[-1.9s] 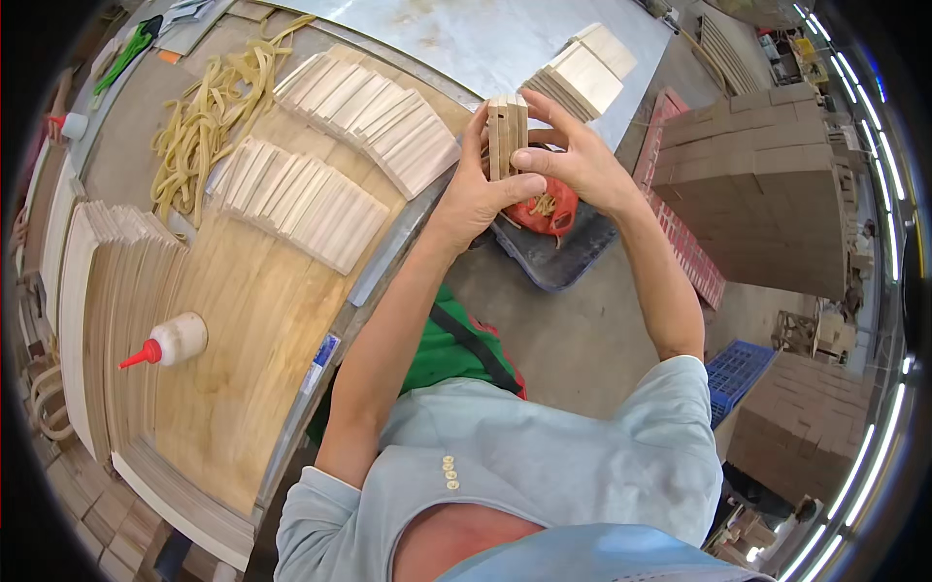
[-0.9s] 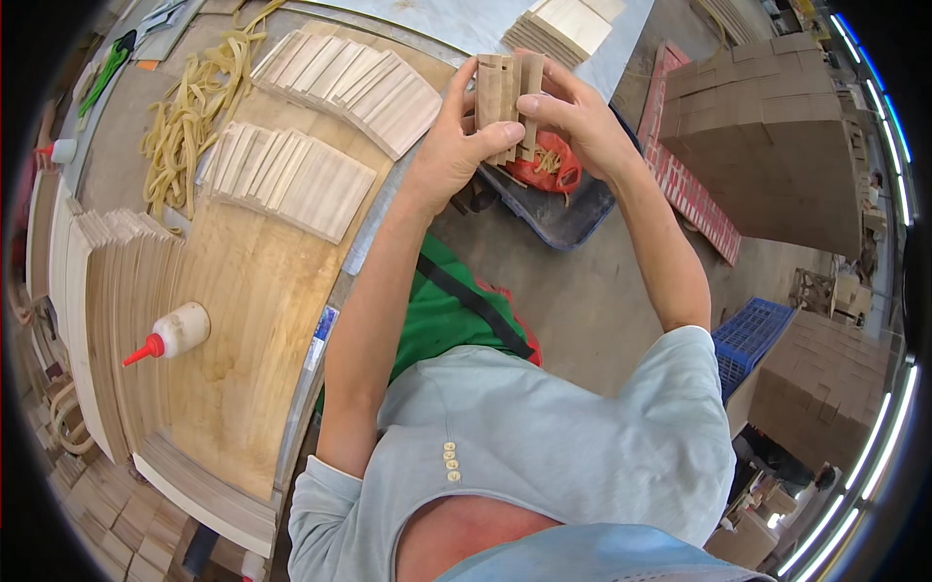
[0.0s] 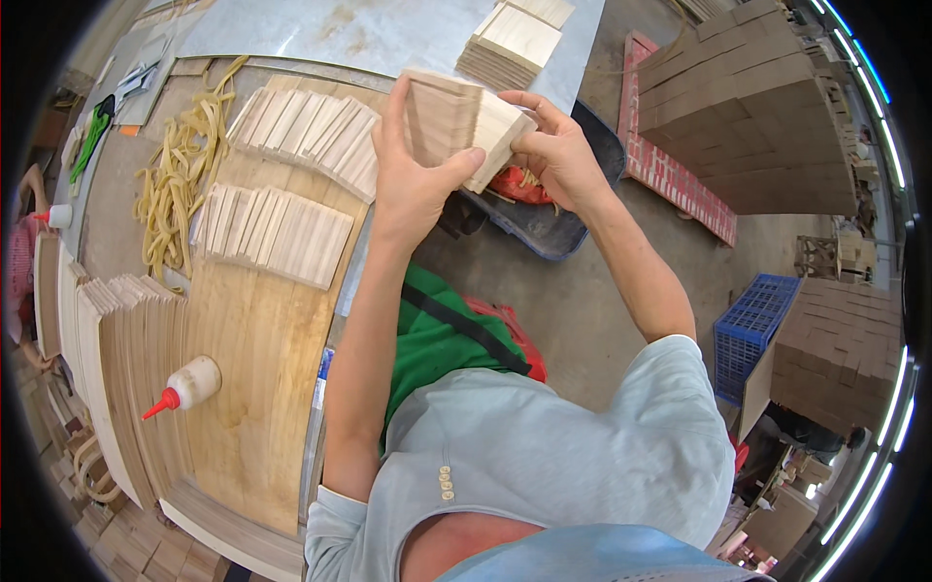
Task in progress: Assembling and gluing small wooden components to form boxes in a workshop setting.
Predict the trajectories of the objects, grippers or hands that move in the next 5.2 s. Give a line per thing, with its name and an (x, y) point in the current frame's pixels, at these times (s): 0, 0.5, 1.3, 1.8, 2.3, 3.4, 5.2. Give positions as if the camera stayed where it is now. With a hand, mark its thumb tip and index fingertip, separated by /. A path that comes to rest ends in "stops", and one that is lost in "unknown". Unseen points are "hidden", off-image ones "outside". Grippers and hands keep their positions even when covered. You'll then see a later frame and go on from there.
small bunch of pale wooden panels: (498, 134) (539, 38) outside stops
bunch of grooved wooden panels: (441, 122) (416, 99) (432, 102) (452, 115) (533, 23) (513, 33) (513, 33)
white glue bottle with red nozzle: (191, 384) (191, 384) (191, 384) (191, 384) (191, 384) (191, 384) (301, 226)
left hand: (473, 152)/(404, 80) (460, 135)/(377, 57) (472, 140)/(394, 73) (467, 158)/(383, 86) (494, 188)/(472, 152) (371, 420)/(350, 402) (333, 273)/(272, 255)
right hand: (512, 140)/(497, 103) (572, 53)/(562, 40) (565, 14)/(558, 8) (474, 129)/(471, 99) (569, 11)/(558, 3) (313, 395)/(316, 398) (340, 215)/(307, 199)

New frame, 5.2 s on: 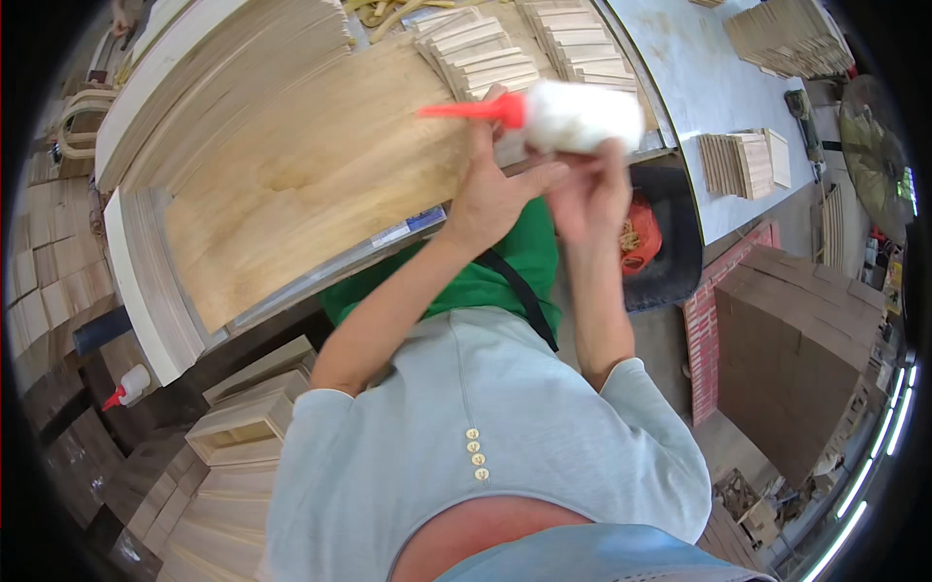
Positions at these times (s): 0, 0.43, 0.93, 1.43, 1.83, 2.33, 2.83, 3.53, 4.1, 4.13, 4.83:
white glue bottle with red nozzle: (574, 116) (647, 55) outside outside outside outside outside outside outside outside outside
left hand: (546, 166)/(512, 103) (530, 172)/(548, 138) (537, 180)/(553, 146) stops
right hand: (613, 144)/(580, 104) (674, 65)/(662, 40) outside outside outside outside outside outside outside outside outside

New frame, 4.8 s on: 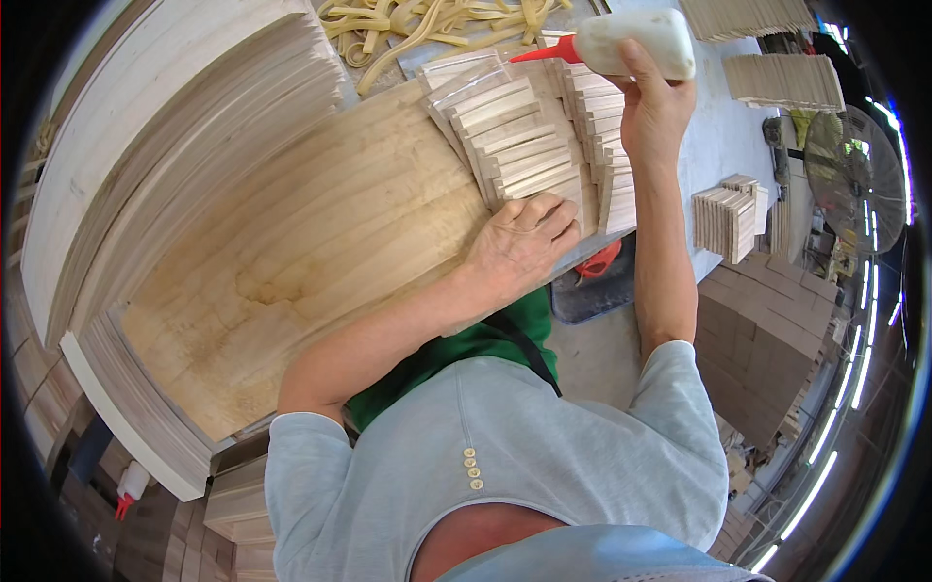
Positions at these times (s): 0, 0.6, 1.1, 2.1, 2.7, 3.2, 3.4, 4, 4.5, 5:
white glue bottle with red nozzle: (628, 44) (588, 83) (622, 86) (603, 117) (672, 128) (616, 135) (623, 133) (679, 142) (631, 143) (623, 145)
right hand: (628, 45)/(638, 25) (594, 90)/(594, 65) (626, 94)/(638, 68) (604, 129)/(620, 99) (671, 131)/(683, 108) (613, 150)/(629, 114) (614, 148)/(642, 113) (684, 149)/(695, 122) (636, 154)/(639, 122) (620, 155)/(635, 124)

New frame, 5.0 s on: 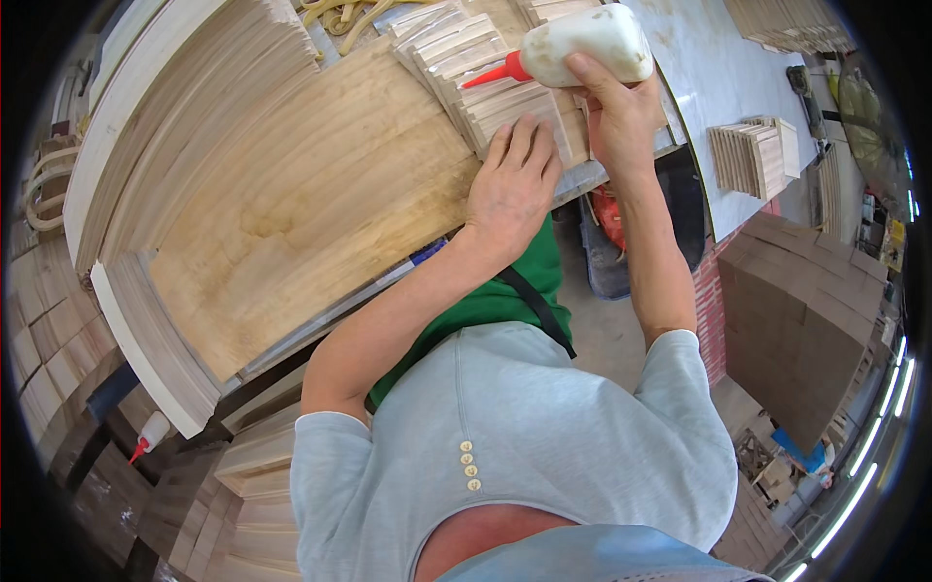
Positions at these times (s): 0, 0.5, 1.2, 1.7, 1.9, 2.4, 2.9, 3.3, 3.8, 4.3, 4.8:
white glue bottle with red nozzle: (580, 49) (648, 50) (583, 69) (648, 64) (662, 82) (598, 90) (613, 88) (656, 80) (734, 64) outside outside
left hand: (541, 180)/(551, 144) (537, 179)/(549, 145) (540, 176)/(550, 143) (538, 178)/(546, 145) (534, 176)/(548, 143) (537, 177)/(548, 140) (538, 177)/(550, 140) (535, 175)/(550, 141) (613, 141)/(628, 93) (622, 143)/(635, 88) unknown
right hand: (577, 58)/(590, 29) (645, 54)/(656, 30) (573, 79)/(596, 48) (641, 69)/(662, 47) (657, 84)/(672, 61) (583, 104)/(609, 70) (596, 99)/(627, 65) (648, 88)/(675, 64) (748, 70)/(744, 48) outside outside

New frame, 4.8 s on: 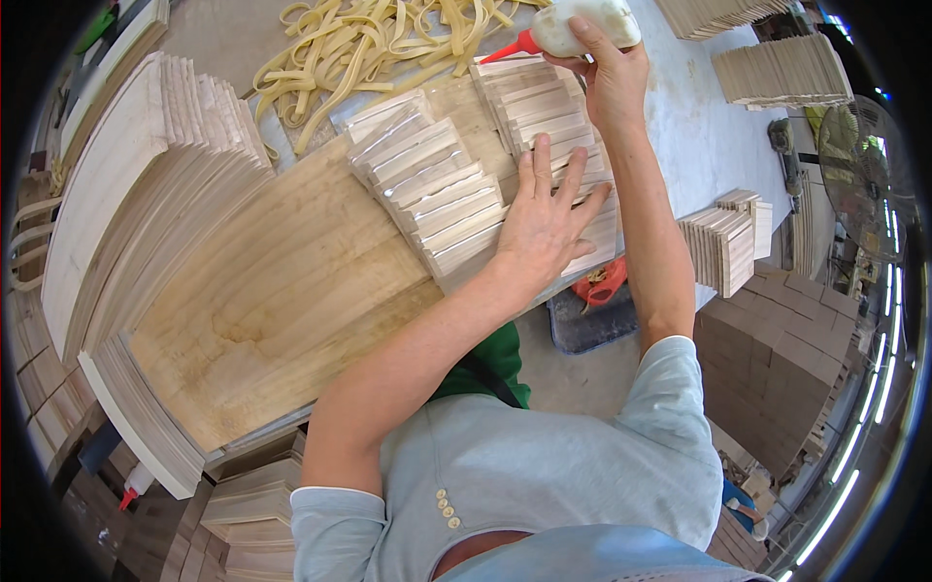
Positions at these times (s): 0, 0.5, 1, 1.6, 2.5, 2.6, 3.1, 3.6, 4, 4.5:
white glue bottle with red nozzle: (580, 25) (593, 28) (651, 40) (599, 52) (671, 77) (652, 82) (620, 83) (680, 92) (632, 110) (652, 111)
right hand: (580, 20)/(580, 6) (593, 22)/(597, 9) (649, 39)/(653, 24) (598, 54)/(606, 36) (671, 79)/(674, 57) (655, 86)/(660, 63) (617, 89)/(636, 65) (674, 93)/(690, 75) (631, 119)/(647, 90) (651, 118)/(670, 96)

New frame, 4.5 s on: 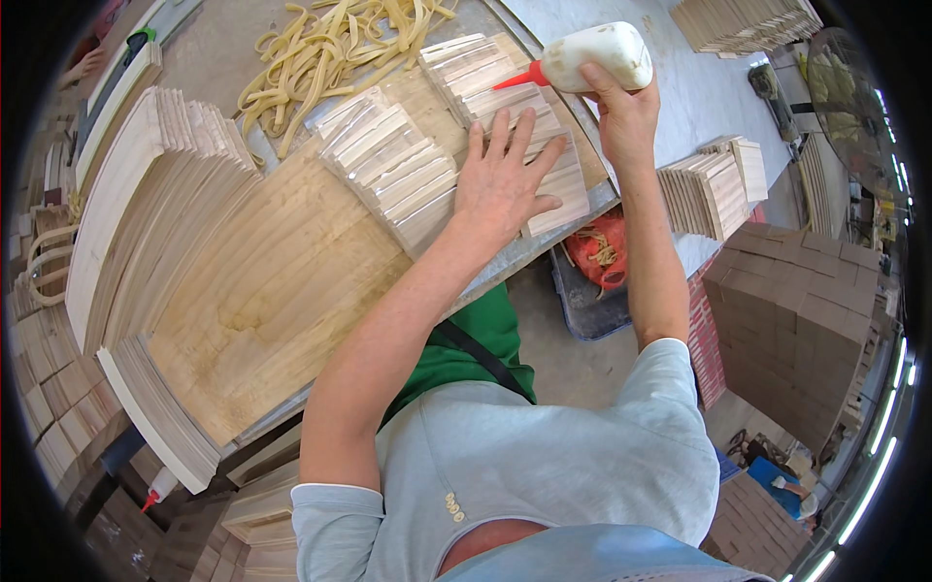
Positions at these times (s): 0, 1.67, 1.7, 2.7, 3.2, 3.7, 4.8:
white glue bottle with red nozzle: (591, 60) (622, 80) (625, 79) (616, 104) (658, 121) (616, 131) (624, 155)
left hand: (555, 200)/(564, 140) (546, 212)/(555, 181) stops
right hand: (587, 64)/(608, 43) (615, 85)/(636, 66) (619, 84)/(640, 65) (612, 112)/(632, 85) (656, 124)/(669, 100) (613, 139)/(629, 113) (624, 165)/(643, 136)

